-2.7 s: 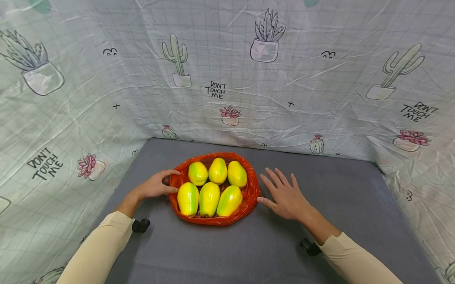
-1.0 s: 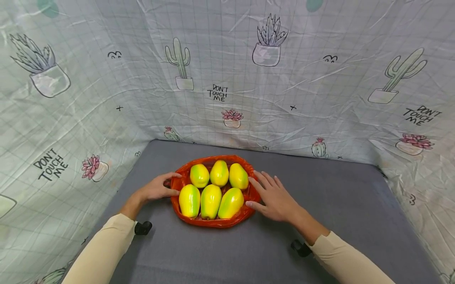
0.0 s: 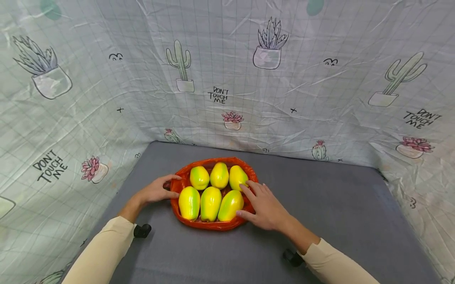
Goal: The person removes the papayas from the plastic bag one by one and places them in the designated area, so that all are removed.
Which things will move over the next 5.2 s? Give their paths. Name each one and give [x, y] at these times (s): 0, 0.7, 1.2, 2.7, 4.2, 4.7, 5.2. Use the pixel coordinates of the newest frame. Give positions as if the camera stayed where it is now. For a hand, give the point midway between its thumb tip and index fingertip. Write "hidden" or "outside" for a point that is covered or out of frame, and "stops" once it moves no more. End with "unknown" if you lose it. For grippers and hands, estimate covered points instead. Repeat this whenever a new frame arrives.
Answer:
yellow-green papaya: [230, 205] [230, 205] [230, 206] [230, 208] [241, 197] [249, 194] [255, 190]
right hand: [237, 200] [232, 203] [229, 206] [227, 208] [237, 197] [245, 194] [253, 191]

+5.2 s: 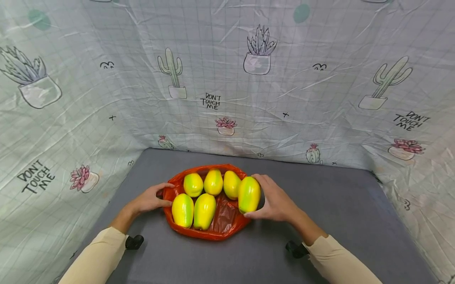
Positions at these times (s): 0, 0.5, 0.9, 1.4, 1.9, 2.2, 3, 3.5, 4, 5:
yellow-green papaya: [249, 195] [255, 192] [259, 190] [264, 188] [268, 186] [271, 184] [282, 182] [287, 181] [292, 180] [303, 178]
right hand: [246, 196] [253, 192] [256, 191] [261, 189] [267, 186] [270, 184] [280, 182] [286, 181] [291, 180] [303, 177]

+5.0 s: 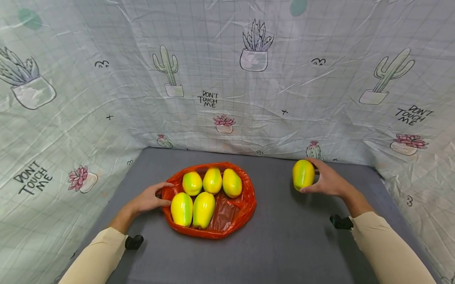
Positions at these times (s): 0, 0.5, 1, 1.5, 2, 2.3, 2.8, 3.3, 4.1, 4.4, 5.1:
yellow-green papaya: [303, 175] [307, 176] [311, 177] [315, 177] [319, 177] [322, 177] [324, 178] [325, 178] stops
right hand: [303, 175] [306, 175] [310, 176] [314, 177] [318, 176] [321, 176] [323, 177] [325, 177] [327, 177] stops

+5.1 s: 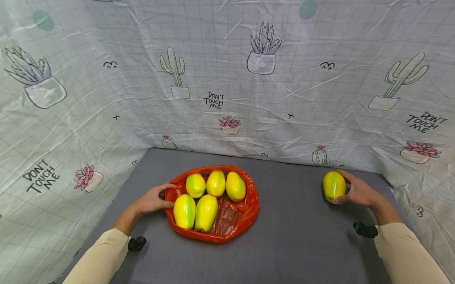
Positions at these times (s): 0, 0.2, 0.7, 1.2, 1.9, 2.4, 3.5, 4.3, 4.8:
right hand: [334, 186] [335, 187] [333, 188] [331, 189] [335, 183] [330, 179] [303, 186] [287, 197] [278, 200]

